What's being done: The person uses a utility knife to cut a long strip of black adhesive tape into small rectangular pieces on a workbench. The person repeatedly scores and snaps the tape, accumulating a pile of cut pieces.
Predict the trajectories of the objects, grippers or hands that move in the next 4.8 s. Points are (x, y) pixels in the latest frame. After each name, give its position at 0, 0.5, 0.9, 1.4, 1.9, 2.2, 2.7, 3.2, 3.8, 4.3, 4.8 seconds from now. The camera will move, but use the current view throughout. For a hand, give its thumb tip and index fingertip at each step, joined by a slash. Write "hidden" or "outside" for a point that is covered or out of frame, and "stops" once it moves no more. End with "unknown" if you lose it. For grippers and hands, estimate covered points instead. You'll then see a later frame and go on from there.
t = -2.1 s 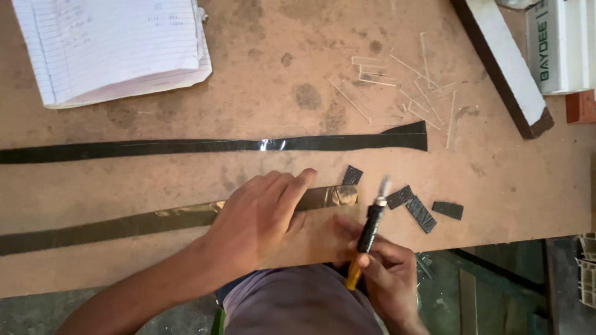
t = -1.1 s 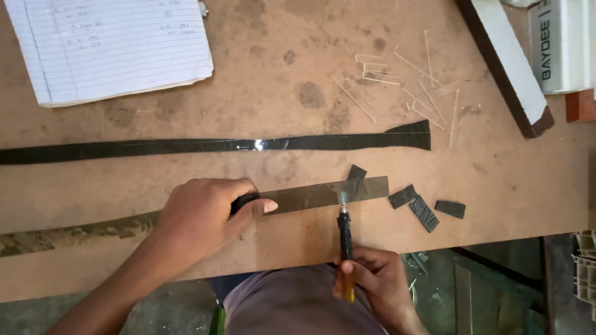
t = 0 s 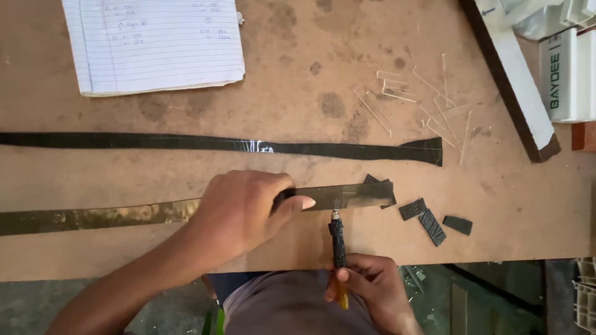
cutter with black and yellow handle: (339, 249) (342, 247) (344, 247) (323, 252) (336, 233) (334, 232) (348, 238) (331, 252) (311, 252) (320, 237) (306, 241)
long dark translucent strip of even width: (186, 211) (188, 216) (171, 216) (164, 216) (152, 217) (125, 215) (119, 219) (143, 220) (141, 218) (134, 220) (117, 218)
left hand: (307, 204)/(277, 201) (309, 209)/(278, 206) (304, 209)/(281, 198) (297, 209)/(304, 167) (287, 211)/(298, 162) (259, 209)/(277, 158) (257, 207)/(238, 201) (293, 212)/(274, 205) (300, 196)/(305, 169) (289, 202)/(298, 163) (286, 208)/(293, 160)
right hand: (341, 269)/(329, 268) (343, 263)/(331, 268) (343, 263)/(331, 265) (326, 271)/(315, 272) (335, 252)/(321, 250) (329, 255)/(310, 247) (330, 260)/(326, 255) (320, 277)/(314, 266) (313, 265)/(303, 272) (319, 252)/(309, 252) (299, 263)/(292, 257)

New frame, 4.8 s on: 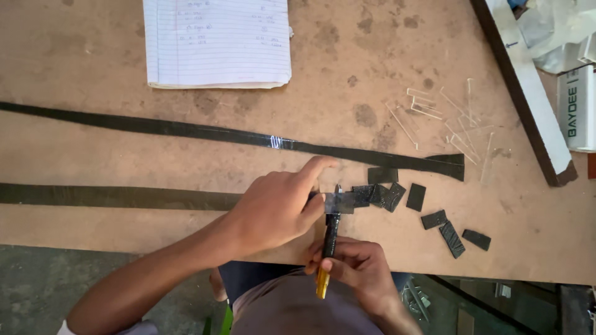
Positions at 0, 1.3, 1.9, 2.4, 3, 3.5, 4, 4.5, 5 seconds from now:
long dark translucent strip of even width: (172, 199) (161, 197) (153, 197) (158, 195) (171, 195) stops
left hand: (320, 203)/(327, 162) (315, 195)/(302, 188) (307, 191)/(314, 155) (299, 188)/(288, 175) (294, 196)/(271, 195) (296, 197)/(268, 198) (296, 196)/(268, 197) (295, 195)/(271, 194) (297, 196)/(274, 194)
right hand: (323, 261)/(315, 257) (327, 254)/(313, 258) (325, 252)/(311, 259) (322, 257)/(314, 262) (328, 249)/(316, 255) stops

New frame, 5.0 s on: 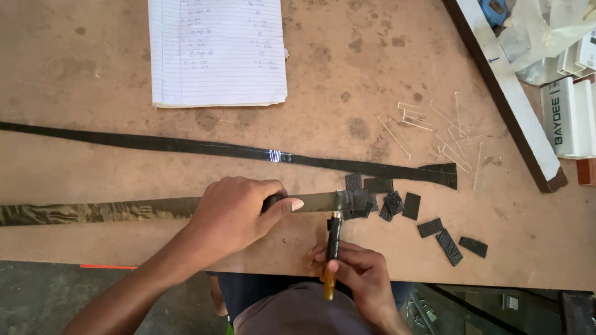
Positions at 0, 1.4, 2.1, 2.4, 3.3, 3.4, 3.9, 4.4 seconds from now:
cutter with black and yellow handle: (333, 246) (323, 250) (330, 249) (332, 248) (346, 233) (346, 233) (340, 235) (339, 233)
long dark translucent strip of even width: (175, 208) (167, 207) (165, 209) (164, 208) (177, 192) (175, 197) (177, 194) (169, 194)
left hand: (298, 206)/(276, 205) (297, 202)/(285, 198) (297, 203)/(286, 200) (299, 202)/(284, 200) (314, 180)/(293, 178) (310, 185)/(293, 181) (305, 187)/(281, 190) (302, 182)/(281, 182)
right hand: (329, 262)/(318, 259) (321, 263)/(312, 263) (327, 263)/(315, 262) (331, 260)/(318, 261) (342, 246)/(332, 247) (344, 248)/(335, 247) (339, 247)/(330, 244) (338, 249)/(330, 245)

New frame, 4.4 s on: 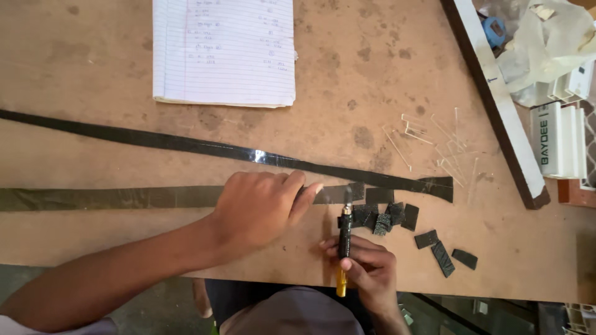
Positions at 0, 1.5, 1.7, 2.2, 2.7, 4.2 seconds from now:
long dark translucent strip of even width: (177, 196) (160, 193) (176, 196) (189, 206) (185, 196) (180, 193)
left hand: (316, 191)/(294, 189) (304, 179)/(299, 170) (308, 186)/(314, 169) (310, 208)/(285, 213) (316, 189)/(292, 192) (318, 189)/(299, 188)
right hand: (343, 259)/(333, 253) (344, 253)/(331, 255) (337, 251)/(326, 255) (343, 248)/(334, 246) (343, 245)/(333, 244) (342, 247)/(336, 241)

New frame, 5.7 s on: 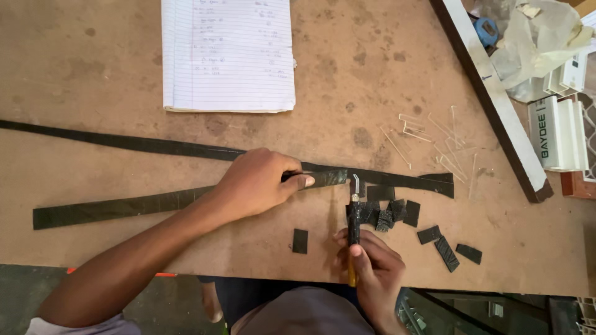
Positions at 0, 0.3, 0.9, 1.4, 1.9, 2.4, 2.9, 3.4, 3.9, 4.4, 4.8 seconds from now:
cutter with black and yellow handle: (354, 229) (362, 233) (363, 232) (348, 234) (351, 230) (366, 233) (361, 226) (348, 221) (344, 222) (334, 221) (338, 218)
short dark strip segment: (319, 179) (318, 176) (292, 165) (301, 163) (316, 176) (328, 172) (332, 179) (324, 177) (331, 178) stops
left hand: (310, 184)/(296, 182) (311, 181)/(297, 182) (310, 169)/(289, 179) (297, 175)/(311, 169) (317, 187)/(329, 167) (321, 176)/(321, 177) stops
right hand: (353, 242)/(341, 240) (356, 250)/(349, 242) (366, 245)/(349, 245) (354, 245)/(336, 248) (347, 249)/(336, 244) (357, 249)/(352, 240) (360, 243)/(352, 237) (349, 241)/(340, 239) (350, 235)/(332, 235) (340, 239)/(325, 242) (339, 237)/(334, 228)

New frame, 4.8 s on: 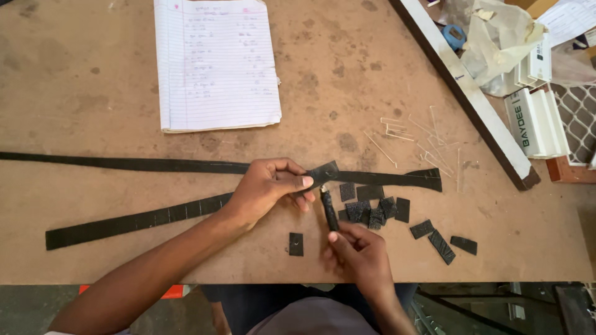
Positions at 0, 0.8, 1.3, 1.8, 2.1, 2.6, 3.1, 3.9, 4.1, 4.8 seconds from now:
cutter with black and yellow handle: (332, 220) (328, 206) (354, 155) (337, 147) (334, 147) (340, 151) (337, 150) (348, 151) (350, 148) (359, 139)
short dark strip segment: (317, 177) (311, 166) (310, 171) (316, 190) (311, 191) (314, 191) (316, 190) (311, 184) (302, 180) (308, 174)
left hand: (308, 179)/(309, 181) (302, 166)/(305, 168) (298, 167)/(294, 171) (306, 180)/(301, 184) (302, 182)/(298, 187) (305, 182)/(301, 187) (306, 180)/(301, 186) (301, 177)/(298, 182) (299, 174)/(298, 178) (290, 174)/(287, 149)
right hand: (334, 236)/(328, 230) (325, 212)/(329, 200) (371, 135)/(358, 149) (346, 121)/(336, 140) (346, 123)/(337, 141) (344, 123)/(337, 145) (344, 126)/(336, 146) (356, 126)/(348, 144) (367, 122)/(355, 140) (381, 117)/(366, 130)

